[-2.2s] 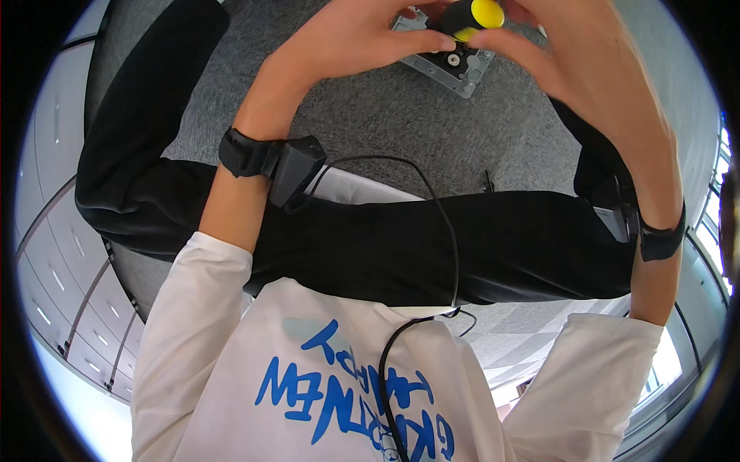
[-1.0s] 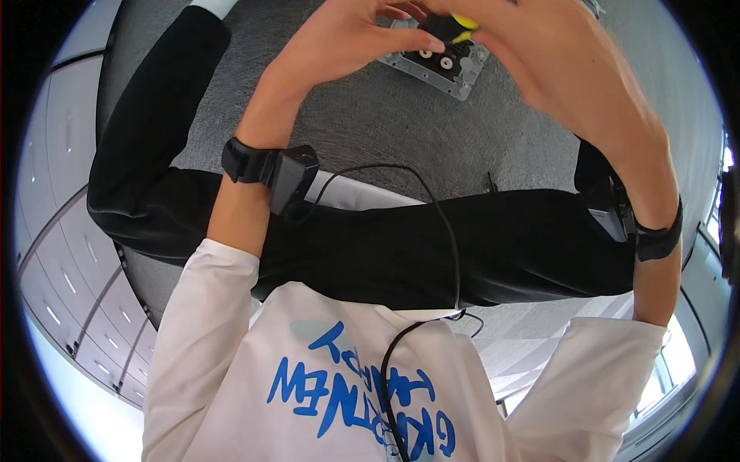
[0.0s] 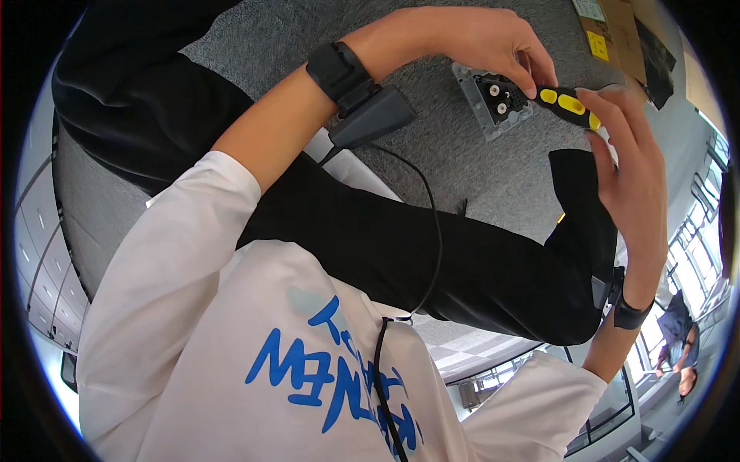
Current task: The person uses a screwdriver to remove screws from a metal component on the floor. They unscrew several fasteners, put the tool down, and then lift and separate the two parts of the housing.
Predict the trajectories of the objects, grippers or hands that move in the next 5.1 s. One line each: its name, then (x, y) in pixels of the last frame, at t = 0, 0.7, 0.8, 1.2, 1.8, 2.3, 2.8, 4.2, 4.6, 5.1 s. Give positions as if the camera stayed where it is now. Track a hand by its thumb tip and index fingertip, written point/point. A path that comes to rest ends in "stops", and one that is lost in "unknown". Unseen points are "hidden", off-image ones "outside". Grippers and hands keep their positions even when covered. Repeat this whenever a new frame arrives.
black and yellow screwdriver: (548, 97) (548, 112) (545, 110) (544, 104) (544, 114) (550, 118) (476, 164) (547, 130) (541, 128) (537, 125)
left hand: (534, 96)/(550, 87) (534, 117)/(549, 108) (532, 116)/(546, 107) (535, 117)/(548, 103) (531, 120)/(549, 112) (542, 113)/(558, 110) (511, 55)/(515, 60) (477, 53)/(478, 58) (468, 67)/(475, 69) (469, 68)/(475, 70)
right hand: (570, 134)/(588, 104) (576, 129)/(582, 98) (576, 128)/(583, 94) (575, 136)/(593, 112) (579, 136)/(580, 99) (574, 126)/(590, 120) (508, 180)/(536, 118) (563, 154)/(563, 131) (559, 151)/(560, 132) (554, 146)/(554, 127)

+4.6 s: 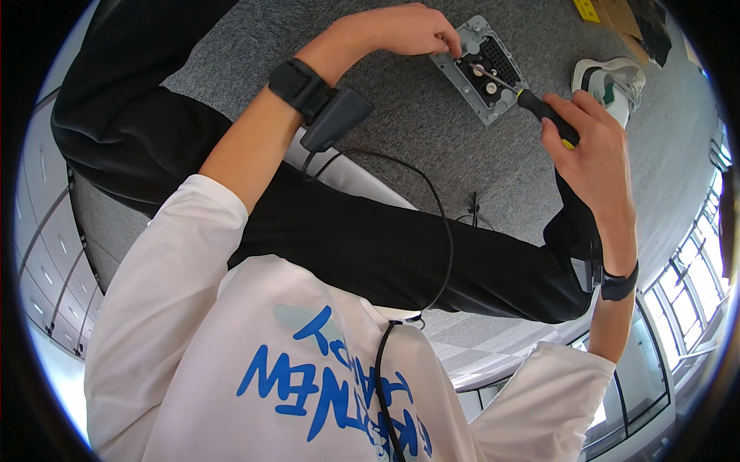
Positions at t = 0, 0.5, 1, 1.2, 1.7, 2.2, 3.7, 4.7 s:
black and yellow screwdriver: (526, 99) (522, 97) (525, 70) (533, 68) (531, 58) (529, 62) (499, 54) (522, 43)
left hand: (444, 51)/(454, 52) (445, 52)/(454, 53) (447, 51)/(456, 49) (483, 62)/(503, 50) (510, 81)/(538, 51) (506, 65)/(530, 46) (467, 66)/(495, 38) (427, 55)/(430, 23)
right hand: (551, 121)/(550, 101) (545, 117)/(543, 96) (544, 85)/(554, 53) (548, 78)/(560, 53) (538, 78)/(562, 52) (543, 94)/(555, 62) (560, 80)/(547, 42) (524, 63)/(545, 47)

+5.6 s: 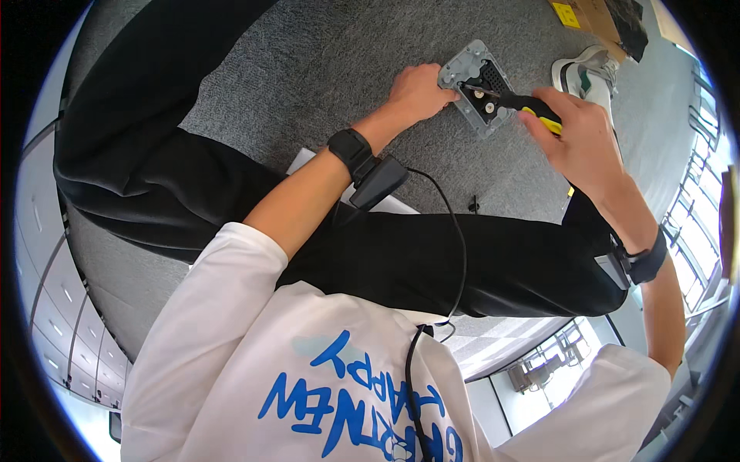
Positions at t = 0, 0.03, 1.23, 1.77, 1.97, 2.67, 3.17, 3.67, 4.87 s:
left hand: (455, 97)/(440, 91) (455, 97)/(440, 91) (462, 95)/(459, 98) stops
right hand: (523, 117)/(536, 103) (523, 121)/(537, 107) (533, 118)/(531, 100) (521, 100)/(532, 101) (537, 105)/(531, 72) (537, 121)/(522, 94) (524, 108)/(523, 97) (518, 96)/(511, 81) (533, 109)/(521, 86)

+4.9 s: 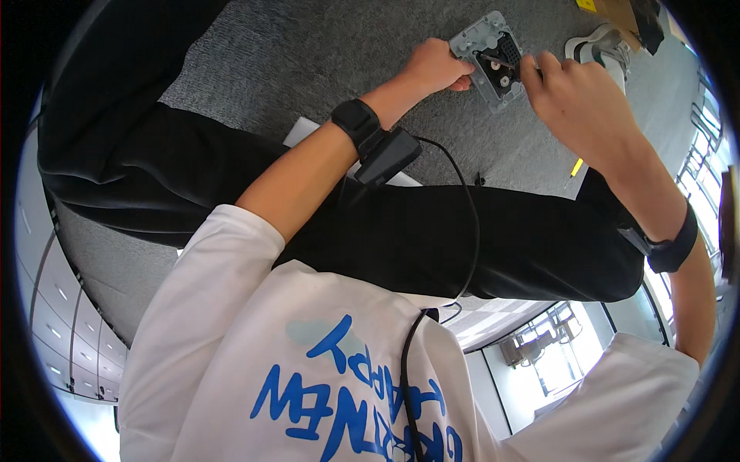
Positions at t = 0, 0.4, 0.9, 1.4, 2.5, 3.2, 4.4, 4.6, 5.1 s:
black and yellow screwdriver: (524, 70) (528, 69) (528, 61) (529, 62) (541, 78) (539, 80) (543, 75) (540, 76) (535, 84)
right hand: (551, 88)/(540, 63) (559, 85)/(534, 51) (555, 83)/(563, 78) (547, 67)/(556, 79) (571, 93)/(570, 76) (567, 101)/(569, 87) (578, 66)/(562, 71) (579, 66)/(559, 67) (571, 81)/(560, 86)

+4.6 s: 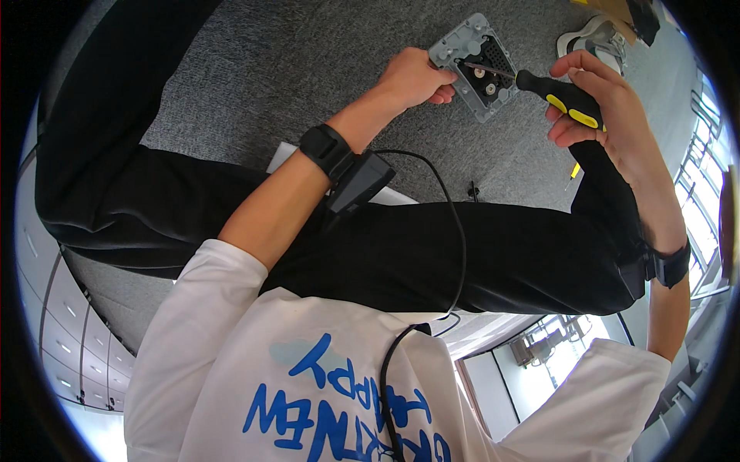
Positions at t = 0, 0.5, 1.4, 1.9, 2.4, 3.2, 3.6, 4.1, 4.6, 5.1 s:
black and yellow screwdriver: (531, 82) (524, 91) (523, 82) (511, 84) (510, 79) (514, 76) (551, 73) (569, 62) (547, 76) (562, 89)
gray metal housing with black connector insert: (479, 68) (480, 67) (482, 69) (481, 69) (480, 68) (481, 67) (481, 69) (477, 66) (454, 54) (496, 78)
right hand: (573, 68)/(552, 70) (564, 85)/(552, 92) (547, 71)/(549, 75) (537, 109)/(526, 82) (527, 86)/(518, 70) (525, 77)/(517, 66) (556, 77)/(545, 58) (557, 70)/(563, 46) (511, 89)/(527, 60) (536, 78)/(509, 74)

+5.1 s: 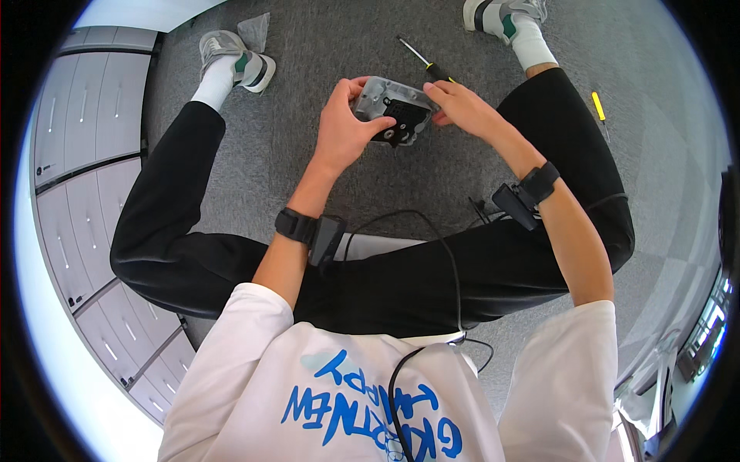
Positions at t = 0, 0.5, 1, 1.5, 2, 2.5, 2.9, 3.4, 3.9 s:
gray metal housing with black connector insert: (395, 112) (384, 117) (383, 122) (385, 123) (389, 142) (391, 142) (389, 141) stops
left hand: (393, 119)/(369, 88) (366, 114)/(348, 106) (359, 117)/(351, 114) (360, 114)/(350, 107) (367, 117)/(377, 114) (368, 117)/(377, 121) (365, 114)/(375, 123) (367, 123)/(377, 122) (363, 122)/(370, 119)
right hand: (424, 84)/(424, 96) (407, 88)/(406, 92) (398, 91)/(399, 95) (405, 92)/(396, 93) (399, 110)/(396, 108) (402, 110)/(398, 110) (399, 106)/(397, 112) (401, 105)/(398, 112) (399, 104)/(394, 104)

